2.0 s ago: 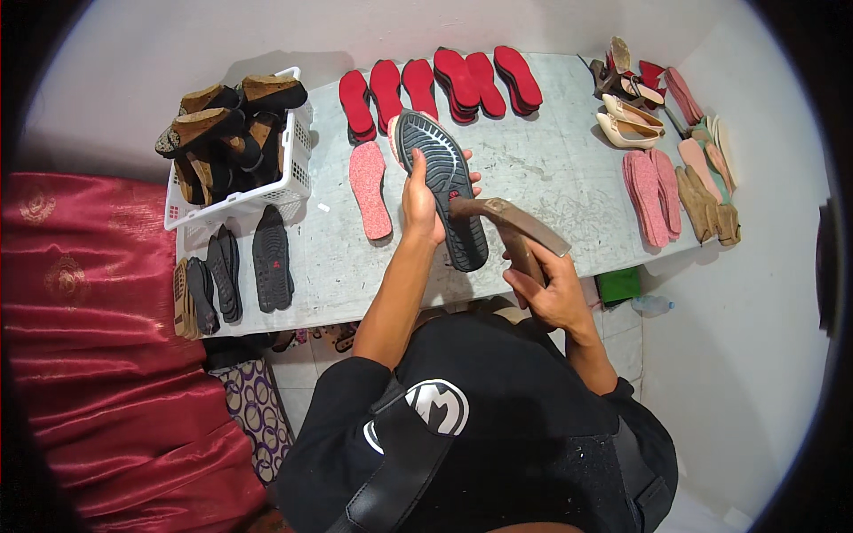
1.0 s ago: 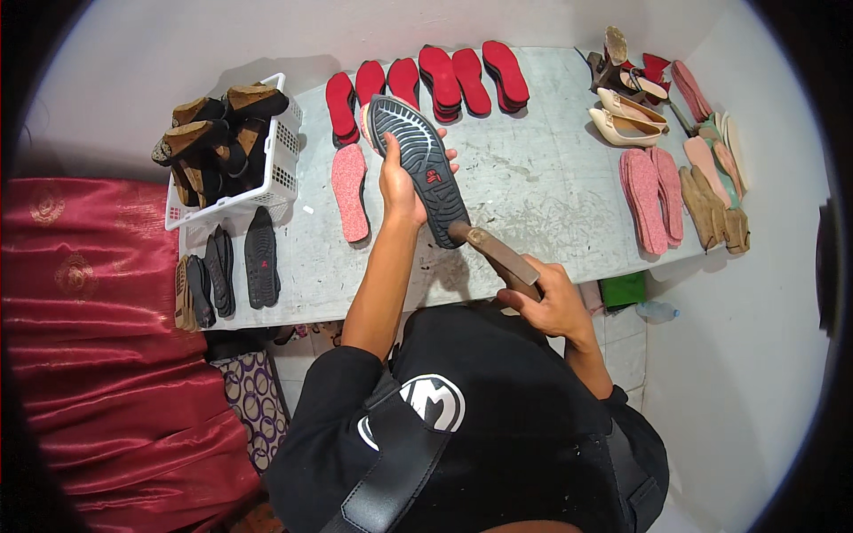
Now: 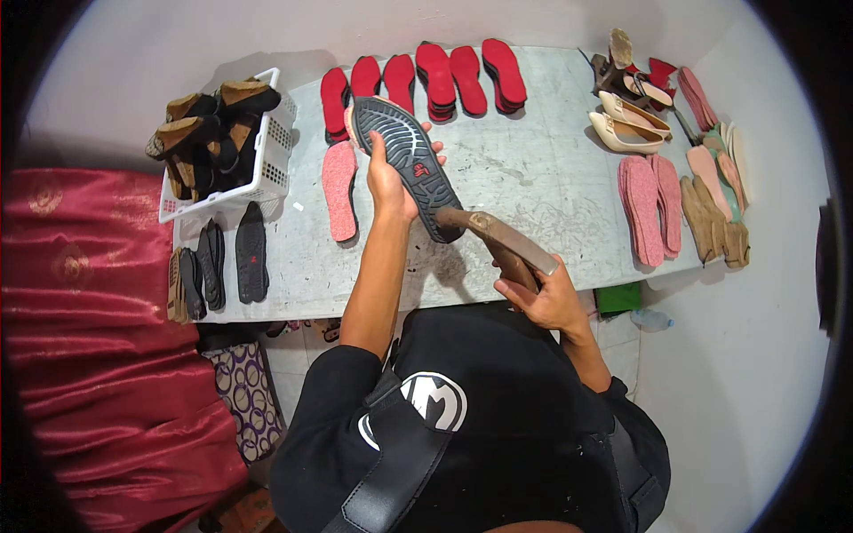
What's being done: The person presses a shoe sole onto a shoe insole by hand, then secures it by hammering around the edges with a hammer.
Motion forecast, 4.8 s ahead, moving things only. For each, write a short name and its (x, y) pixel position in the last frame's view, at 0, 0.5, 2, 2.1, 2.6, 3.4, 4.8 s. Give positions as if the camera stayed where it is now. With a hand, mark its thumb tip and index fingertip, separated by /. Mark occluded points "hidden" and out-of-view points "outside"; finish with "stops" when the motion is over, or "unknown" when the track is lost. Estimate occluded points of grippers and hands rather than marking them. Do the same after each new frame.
hammer with wooden handle: (507, 256) (527, 265) (487, 217) (487, 213) (501, 206) (492, 188) (481, 203)
black sole joined to pink insole: (409, 167) (440, 156) (405, 187) (411, 186) (435, 200) (440, 218) (435, 225)
left hand: (369, 132)/(415, 123) (400, 117)/(446, 112) (371, 157)/(412, 148) (378, 156)/(419, 148) (410, 168)/(451, 174) (423, 186)/(457, 193) (435, 193)/(457, 206)
right hand: (494, 283)/(503, 261) (512, 295)/(521, 276) (479, 249)/(478, 234) (479, 239)/(480, 226) (491, 227)/(495, 220) (478, 203)/(484, 199) (473, 226)/(474, 208)

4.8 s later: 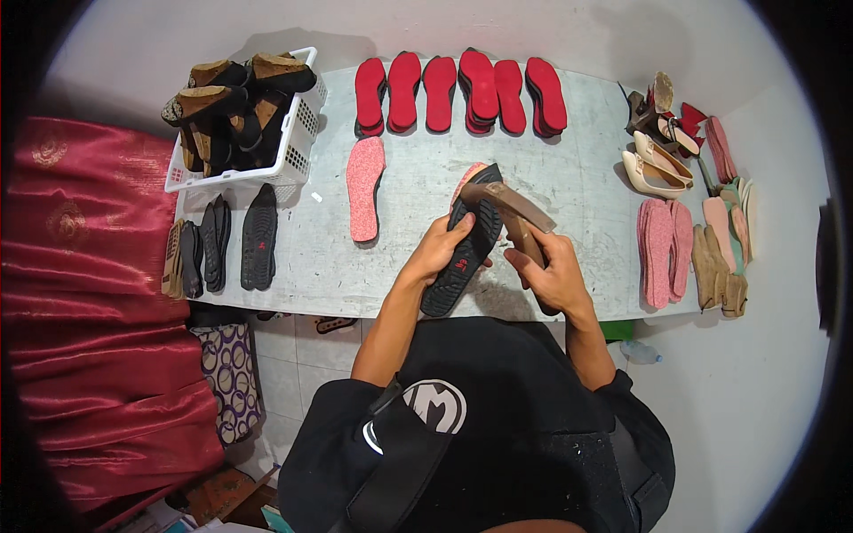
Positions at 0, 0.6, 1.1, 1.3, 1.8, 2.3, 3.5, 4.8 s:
hammer with wooden handle: (518, 231) (539, 224) (534, 236) (518, 244) (512, 248) (500, 267) (496, 306) (508, 250)
black sole joined to pink insole: (465, 243) (472, 240) (466, 232) (465, 229) (462, 223) (450, 212) (430, 202) (406, 230)
left hand: (471, 212)/(488, 227) (473, 210)/(495, 226) (458, 194)/(489, 207) (454, 191)/(484, 206) (449, 183)/(482, 199) (432, 173)/(469, 183) (397, 164)/(440, 163) (378, 199)/(416, 193)
right hand: (508, 253)/(510, 234) (524, 242)/(530, 239) (521, 256)/(524, 250) (507, 269)/(513, 255) (501, 272)/(506, 259) (492, 292)/(501, 281) (495, 335)/(496, 312) (516, 269)/(521, 253)

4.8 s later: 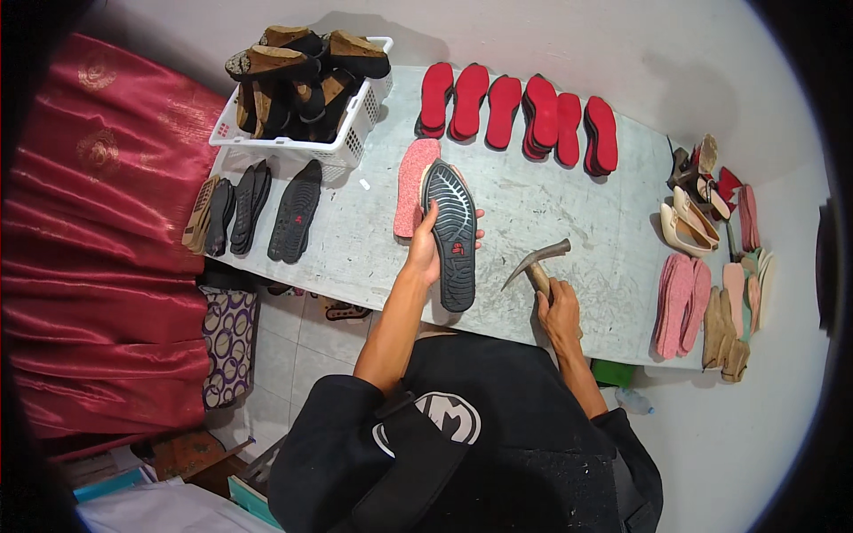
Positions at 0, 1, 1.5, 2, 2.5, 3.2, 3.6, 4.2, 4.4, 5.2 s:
black sole joined to pink insole: (452, 235) (465, 218) (455, 199) (439, 215) (457, 206) (455, 198) stops
pink insole with tan underside: (673, 305) (673, 305) (673, 305) (673, 305) (673, 305) (673, 305) (673, 305) (673, 305) (670, 295) (639, 262)
left hand: (432, 199)/(468, 201) (431, 189)/(475, 182) (432, 177)/(476, 169) (426, 179)/(438, 145) (460, 164)/(456, 161) (465, 167)/(457, 155) (457, 161)/(457, 143) (456, 182)/(446, 175) (458, 188)/(448, 179) (510, 227)/(510, 218)
right hand: (543, 295)/(550, 280) (539, 285)/(550, 267) (465, 271)/(489, 223) (471, 293)/(471, 253) (463, 255)/(470, 231) (455, 235)/(469, 230) (455, 251)/(467, 234) (652, 322)/(664, 316) (656, 327)/(671, 321) (642, 294)/(639, 278)

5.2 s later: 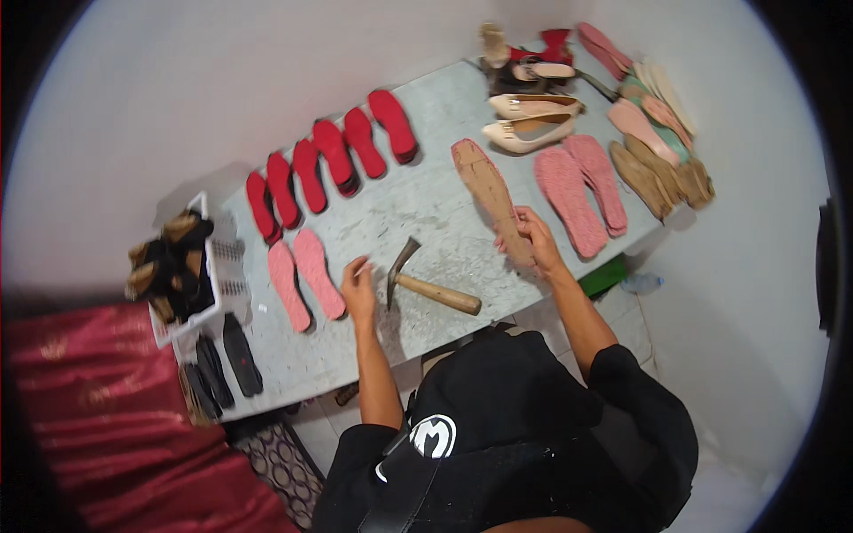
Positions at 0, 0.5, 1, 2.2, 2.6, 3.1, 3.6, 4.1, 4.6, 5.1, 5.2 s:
pink insole with tan underside: (493, 203) (382, 304) (325, 309) (283, 333) (244, 336) (255, 327) (262, 331) (253, 321) (276, 280) hidden hidden
black rubber sole with red logo: (241, 354) (241, 354) (241, 354) (235, 355) (246, 336) (250, 334) (255, 336) (243, 324) (277, 308) (306, 311) (315, 310)
left hand: (368, 263)/(367, 255) (364, 297)/(372, 289) (263, 345)/(255, 343) (231, 365)/(235, 337) (235, 346)/(257, 316) (246, 343)/(275, 307) (249, 339)/(274, 309) (232, 324)/(244, 303) (260, 321)/(251, 297) (316, 321)/(328, 297) (327, 320)/(337, 294)
right hand: (518, 226)/(508, 213) (393, 296)/(375, 320) (325, 295)/(317, 314) (281, 332)/(282, 328) (258, 359)/(249, 326) (262, 355)/(255, 321) (271, 355)/(264, 322) (295, 360)/(270, 331) (315, 356)/(304, 336) (345, 356)/(325, 347) (349, 357)/(331, 351)

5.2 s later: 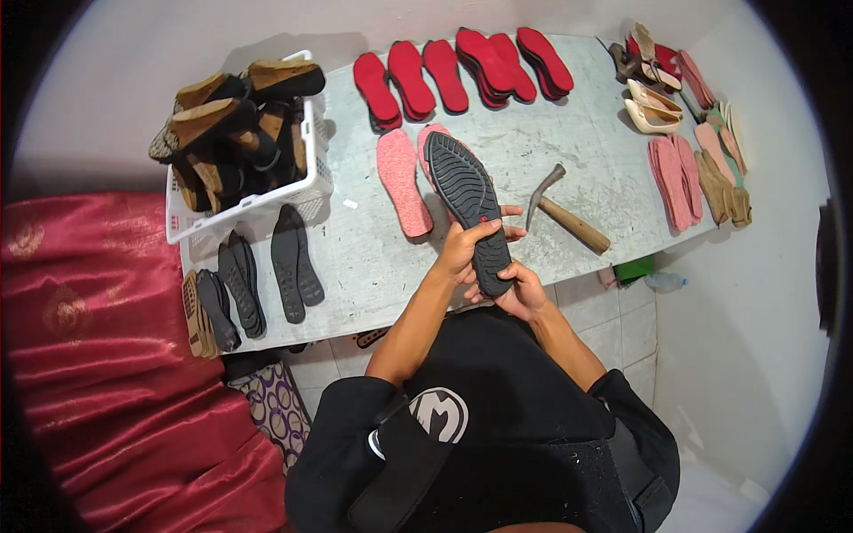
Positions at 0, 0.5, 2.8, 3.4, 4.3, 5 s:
hammer with wooden handle: (566, 217) (566, 217) (626, 255) (609, 276) (616, 252) (617, 242)
black rubber sole with red logo: (471, 209) (498, 201) (545, 182) (537, 201) (528, 204) (538, 204)
left hand: (497, 221)/(503, 197) (511, 188)/(510, 168) (551, 159)/(569, 162) (527, 174)/(553, 179) (516, 178)/(535, 177) (530, 177)/(548, 178)
right hand: (503, 271)/(472, 264) (526, 262)/(505, 259) (630, 287)/(627, 265) (622, 301)/(615, 284) (625, 280)/(619, 259) (621, 269)/(617, 249)

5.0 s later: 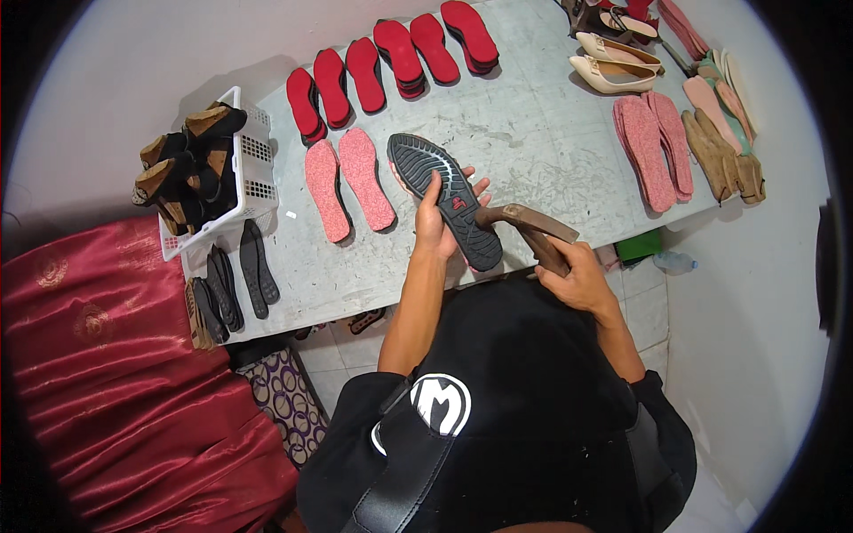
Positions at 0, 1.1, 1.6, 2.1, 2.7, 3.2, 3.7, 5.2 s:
hammer with wooden handle: (536, 237) (508, 252) (516, 260) (537, 246) (534, 225) (528, 223) (510, 229) (523, 194)
pink insole with tan underside: (400, 183) (396, 177) hidden hidden (391, 174) (391, 172) (389, 171) (390, 149)
black rubber sole with red logo: (446, 199) (440, 193) (432, 190) (432, 191) (438, 185) (440, 187) (436, 184) (438, 174)
left hand: (430, 172)/(461, 167) (426, 168)/(459, 167) (407, 165)/(438, 159) (405, 163)/(434, 155) (416, 159)/(449, 152) (422, 161)/(452, 154) (418, 160)/(458, 159) (397, 157)/(455, 145)
right hand: (540, 270)/(539, 245) (519, 279)/(521, 263) (535, 286)/(534, 272) (549, 275)/(542, 257) (542, 254)/(538, 236) (536, 253)/(537, 238) (522, 261)/(523, 244) (528, 233)/(515, 200)

